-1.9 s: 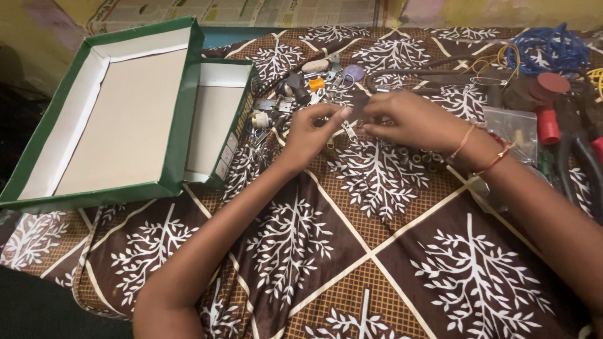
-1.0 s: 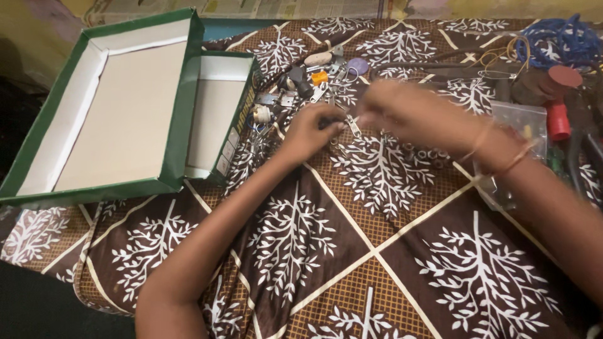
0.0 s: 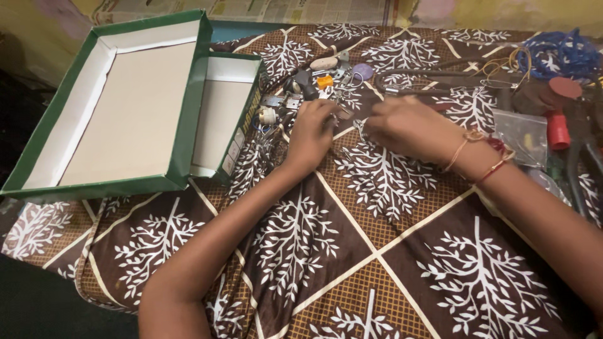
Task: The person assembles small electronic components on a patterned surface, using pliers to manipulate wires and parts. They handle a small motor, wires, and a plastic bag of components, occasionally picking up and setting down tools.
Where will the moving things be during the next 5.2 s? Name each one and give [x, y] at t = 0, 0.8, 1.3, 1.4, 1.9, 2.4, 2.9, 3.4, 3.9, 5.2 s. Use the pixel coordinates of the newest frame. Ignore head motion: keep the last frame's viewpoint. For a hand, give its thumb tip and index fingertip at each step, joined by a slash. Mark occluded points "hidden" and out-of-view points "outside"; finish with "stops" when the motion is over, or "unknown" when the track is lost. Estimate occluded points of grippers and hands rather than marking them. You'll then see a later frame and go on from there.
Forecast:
left hand: [332, 122]/[338, 110] [341, 128]/[343, 115] [340, 127]/[342, 116] [340, 127]/[343, 115] [340, 128]/[344, 119] [341, 128]/[345, 121] [343, 127]/[345, 117] [344, 126]/[346, 116] [342, 121]/[343, 115] [362, 142]/[364, 135]
right hand: [372, 143]/[377, 136] [374, 174]/[362, 172] [382, 178]/[379, 177] [386, 163]/[383, 160] [417, 133]/[415, 127] [394, 160]/[392, 153] [396, 139]/[405, 134] [425, 100]/[439, 94] [452, 77]/[457, 71] [428, 137]/[427, 133]

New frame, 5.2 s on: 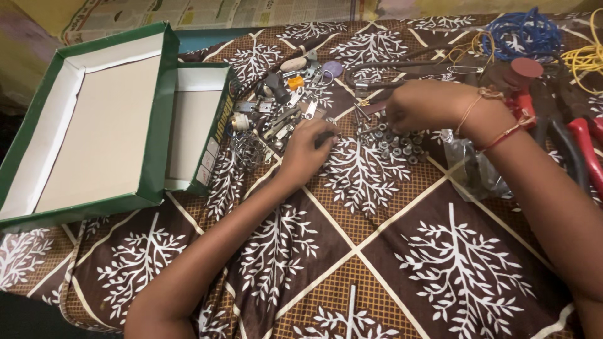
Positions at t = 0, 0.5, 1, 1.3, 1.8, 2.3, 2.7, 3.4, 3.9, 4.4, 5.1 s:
silver zipper pull: [334, 127] [334, 127] [327, 123] [322, 133] [311, 149] hidden hidden hidden hidden hidden hidden
left hand: [335, 140]/[336, 133] [323, 129]/[325, 117] [291, 127]/[297, 106] [291, 136]/[299, 106] [288, 124]/[295, 100] [284, 137]/[285, 125] [278, 146]/[273, 137] [269, 137]/[272, 133] [268, 134]/[270, 123] [305, 131]/[309, 124] [282, 163]/[284, 146]
right hand: [397, 130]/[397, 126] [387, 118]/[381, 113] [345, 142]/[335, 137] [347, 147]/[330, 142] [329, 168]/[320, 154] [332, 145]/[317, 124] [323, 156]/[303, 143] [318, 158]/[293, 148] [319, 159]/[301, 144] [339, 139]/[330, 135] [357, 125]/[351, 122]

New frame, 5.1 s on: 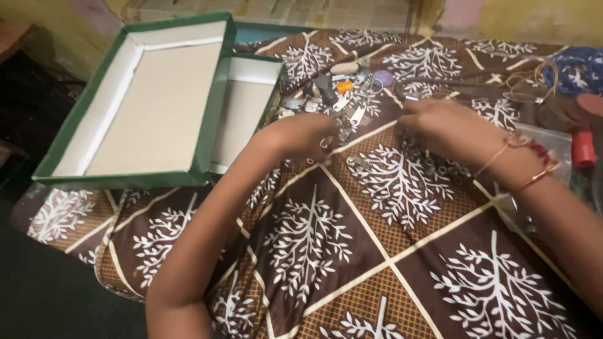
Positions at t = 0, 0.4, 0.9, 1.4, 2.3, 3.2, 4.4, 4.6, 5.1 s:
left hand: [326, 163]/[331, 147] [302, 144]/[306, 135] [297, 141]/[299, 133] [291, 129]/[290, 127] [303, 143]/[303, 131] [412, 126]/[409, 122] [414, 163]/[411, 149] [414, 163]/[410, 148] [406, 125]/[398, 121]
right hand: [412, 136]/[405, 132] [345, 152]/[339, 150] [331, 154]/[331, 143] [324, 165]/[320, 155] [324, 161]/[324, 150] [427, 134]/[423, 125] [429, 143]/[419, 139] [431, 142]/[422, 138] [419, 137]/[410, 125]

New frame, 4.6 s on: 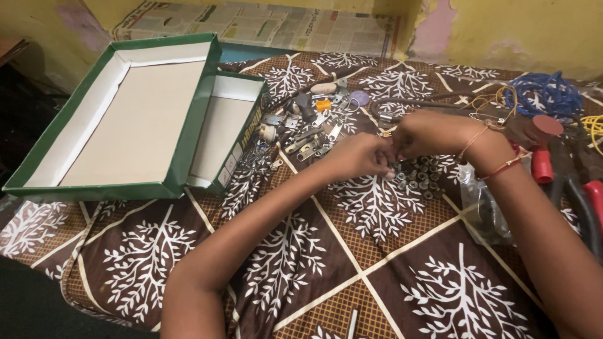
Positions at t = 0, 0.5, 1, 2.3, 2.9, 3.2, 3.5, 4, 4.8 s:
left hand: [390, 178]/[387, 164] [382, 142]/[376, 139] [306, 158]/[299, 143] [317, 139]/[321, 131] [315, 139]/[316, 138] [320, 136]/[324, 133] [326, 137]/[332, 135] [330, 133]/[333, 132] [335, 135]/[335, 136]
right hand: [406, 159]/[397, 154] [394, 153]/[386, 142] [362, 140]/[360, 132] [348, 129]/[360, 124] [351, 132]/[363, 129] [362, 126]/[368, 123] [377, 124]/[386, 122] [391, 141]/[407, 138] [389, 143]/[402, 137]

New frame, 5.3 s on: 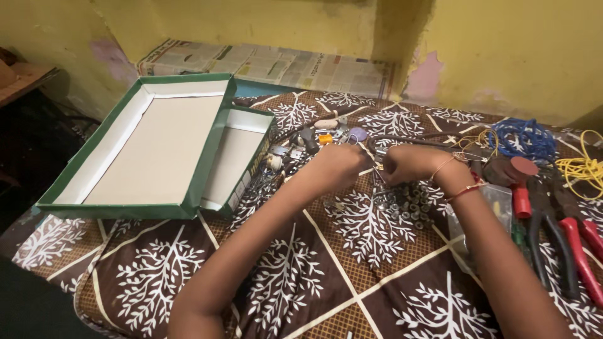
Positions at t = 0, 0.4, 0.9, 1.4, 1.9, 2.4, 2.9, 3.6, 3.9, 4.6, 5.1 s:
flat metal latch plate: hidden [296, 160] [296, 160] [296, 160] [296, 160] [296, 160] [296, 160] [294, 172] [295, 173] [300, 176] [312, 179]
left hand: [351, 169]/[357, 167] [361, 181]/[379, 169] [346, 166]/[352, 158] [315, 174]/[315, 167] [305, 173]/[310, 162] [300, 175]/[305, 163] [302, 173]/[306, 163] [295, 166]/[301, 163] [302, 155]/[300, 151] [302, 158]/[299, 156] [290, 164]/[298, 157]
right hand: [388, 184]/[396, 179] [392, 159]/[390, 157] [366, 172]/[360, 164] [354, 189]/[348, 179] [335, 178]/[338, 172] [345, 172]/[325, 154] [324, 177]/[325, 160] [337, 179]/[313, 158] [328, 182]/[312, 171] [320, 191]/[310, 178] [318, 178]/[315, 172]

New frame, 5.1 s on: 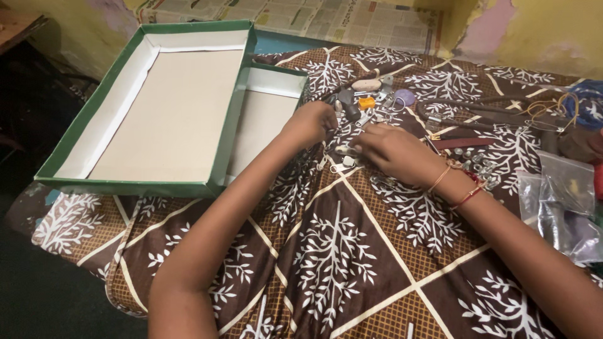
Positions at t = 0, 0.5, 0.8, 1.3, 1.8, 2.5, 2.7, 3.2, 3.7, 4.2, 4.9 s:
large green cardboard box lid: [158, 111] [158, 111] [158, 111] [158, 111] [158, 111] [158, 111] [158, 111] [158, 111] [158, 111] [138, 114] [128, 110]
smaller green cardboard box: [267, 114] [262, 111] [260, 125] [260, 125] [260, 125] [260, 125] [260, 125] [260, 125] [258, 106] [251, 128] [219, 124]
left hand: [322, 134]/[332, 126] [317, 158]/[316, 148] [327, 141]/[327, 140] [331, 154]/[336, 149] [386, 158]/[388, 152] [405, 142]/[408, 121] [346, 140]/[350, 120] [317, 131]/[313, 125] [299, 136]/[311, 127] [286, 137]/[299, 125] [279, 153]/[286, 141]
right hand: [364, 153]/[359, 146] [364, 155]/[356, 146] [362, 156]/[362, 150] [397, 131]/[397, 126] [438, 156]/[436, 141] [468, 125]/[459, 108] [430, 132]/[420, 120] [373, 135]/[382, 125] [340, 128]/[339, 121] [331, 131]/[326, 115] [320, 156]/[315, 142]

